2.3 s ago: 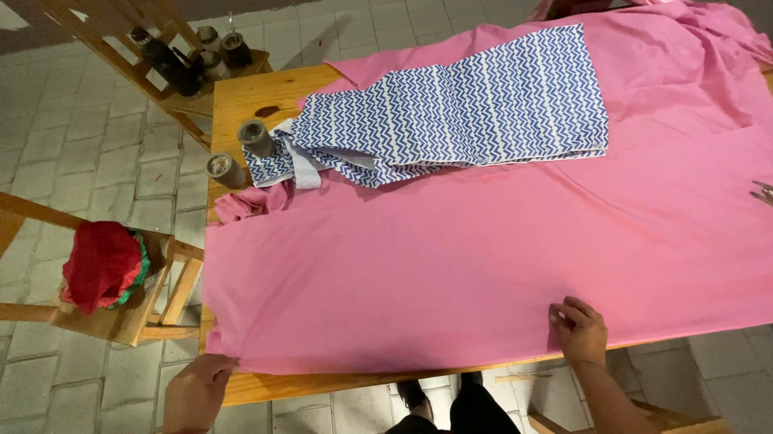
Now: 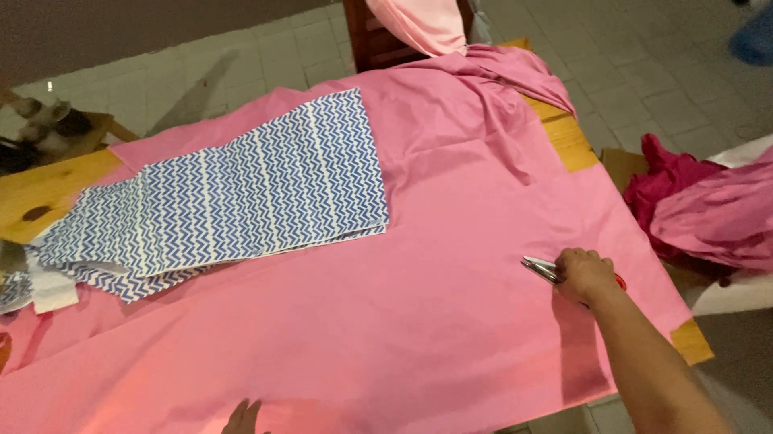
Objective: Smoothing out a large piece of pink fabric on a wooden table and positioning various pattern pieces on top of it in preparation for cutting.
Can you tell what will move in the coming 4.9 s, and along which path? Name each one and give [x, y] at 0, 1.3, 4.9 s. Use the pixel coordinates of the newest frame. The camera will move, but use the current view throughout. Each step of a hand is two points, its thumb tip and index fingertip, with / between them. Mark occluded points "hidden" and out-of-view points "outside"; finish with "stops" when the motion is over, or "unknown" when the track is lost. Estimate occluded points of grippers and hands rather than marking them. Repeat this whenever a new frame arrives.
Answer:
large pink fabric: [344, 277] [344, 277] [316, 329]
scissors with red and black handles: [565, 276] [426, 184] [448, 200]
left hand: [283, 419]/[268, 383] outside/[209, 431] outside
right hand: [564, 278]/[560, 265] [428, 188]/[422, 175] unknown

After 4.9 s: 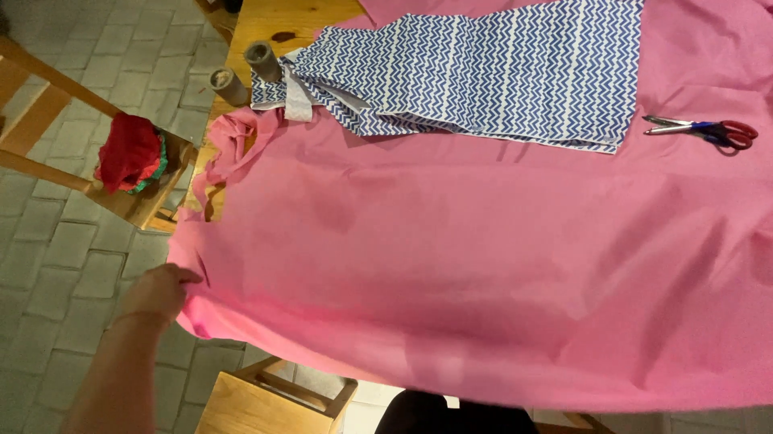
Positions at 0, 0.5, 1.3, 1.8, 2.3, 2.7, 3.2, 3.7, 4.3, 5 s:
large pink fabric: [550, 211] [545, 210] [545, 199] [528, 200] [529, 201] [531, 198] [534, 200] [550, 200] [544, 202] [543, 207]
left hand: [182, 281]/[202, 281] [209, 221]/[211, 211] [382, 162]/[377, 152] [399, 151]/[383, 131] [404, 168]/[387, 141] [387, 250]/[364, 210] [357, 294]/[326, 260] [496, 307]/[499, 267] [650, 334]/[667, 296] [720, 380]/[725, 379]

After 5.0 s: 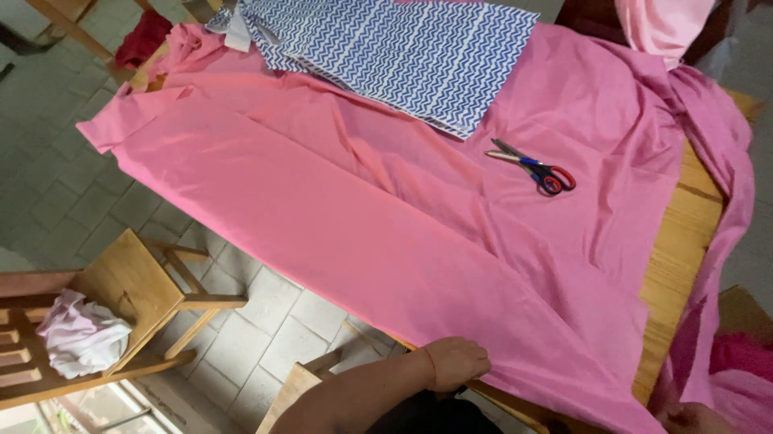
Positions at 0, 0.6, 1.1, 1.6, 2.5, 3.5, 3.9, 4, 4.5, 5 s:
left hand: [471, 373]/[477, 374] [491, 303]/[508, 286] [492, 319]/[500, 320] [511, 331]/[509, 332] [440, 271]/[454, 258] [453, 285]/[485, 260] [446, 279]/[483, 262] [449, 283]/[480, 265] [473, 291]/[480, 261] [391, 149]/[381, 131]
right hand: [657, 415]/[658, 427] [576, 331]/[570, 302] [622, 312]/[641, 293] [673, 262]/[683, 273] [546, 371]/[554, 379] [610, 368]/[616, 362] [631, 382]/[654, 372] [625, 373]/[652, 362] [597, 289]/[602, 272] [484, 197]/[490, 180]

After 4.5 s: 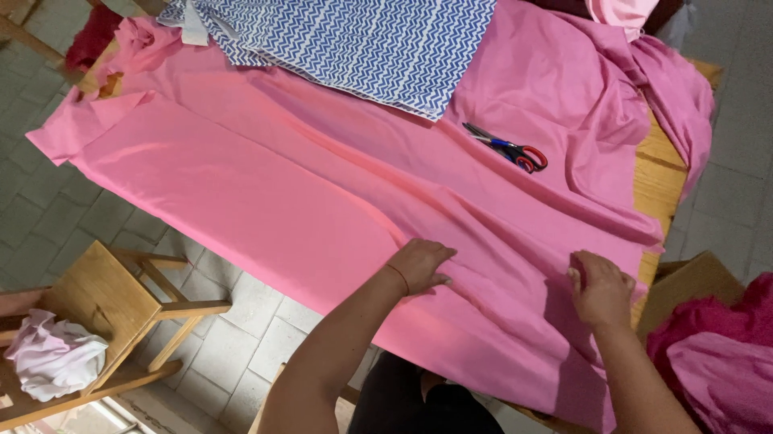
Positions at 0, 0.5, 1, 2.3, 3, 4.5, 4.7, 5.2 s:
left hand: [451, 281]/[457, 251] [359, 144]/[349, 125] [351, 127]/[345, 103] [448, 370]/[473, 316] [508, 340]/[518, 331] [486, 324]/[485, 315] [444, 360]/[447, 358] [486, 332]/[485, 320]
right hand: [571, 270]/[575, 253] [456, 186]/[461, 168] [426, 155]/[450, 141] [583, 278]/[600, 253] [547, 378]/[548, 374] [584, 322]/[596, 302] [576, 310]/[593, 284] [558, 294]/[565, 295]

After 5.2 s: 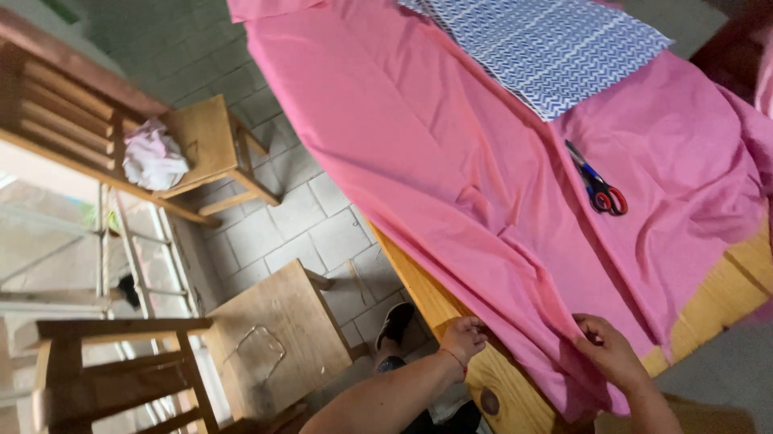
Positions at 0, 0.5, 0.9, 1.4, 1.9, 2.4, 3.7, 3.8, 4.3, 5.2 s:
large pink fabric: [477, 133] [479, 135] [480, 136] [476, 145] [476, 142] [473, 141] [470, 129] [470, 132] [473, 137] [448, 121]
left hand: [482, 331]/[488, 321] [514, 319]/[511, 318] [497, 321]/[496, 328] [458, 366]/[456, 361] [447, 352]/[450, 359] [440, 363]/[445, 369] [390, 255]/[388, 262] [391, 257]/[386, 263] [374, 268]/[366, 269] [302, 57]/[305, 46]
right hand: [572, 335]/[577, 340] [589, 307]/[573, 309] [593, 303]/[584, 305] [600, 320]/[603, 300] [614, 337]/[600, 300] [595, 369]/[595, 373] [505, 253]/[514, 255] [507, 256]/[512, 263] [524, 254]/[532, 255] [451, 191]/[472, 183]

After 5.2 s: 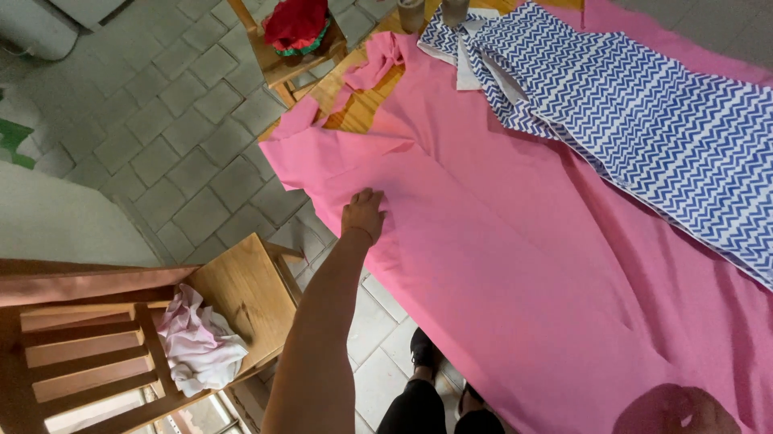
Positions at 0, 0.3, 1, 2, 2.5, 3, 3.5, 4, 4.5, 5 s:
large pink fabric: [628, 283] [637, 270] [592, 231] [642, 273] [657, 277] [665, 271] [661, 276] [674, 289] [661, 291] [682, 295]
left hand: [385, 211]/[382, 194] [394, 204]/[391, 179] [396, 163]/[389, 126] [471, 132]/[465, 101] [499, 112]/[481, 77] [475, 197]/[472, 156] [413, 225]/[409, 179] [515, 401]/[544, 392] outside outside
right hand: [673, 389]/[699, 374] [590, 351]/[624, 324] [516, 267]/[569, 254] [707, 317]/[747, 334] [748, 290]/outside [686, 350]/[740, 354] [599, 400]/[659, 413] outside outside outside

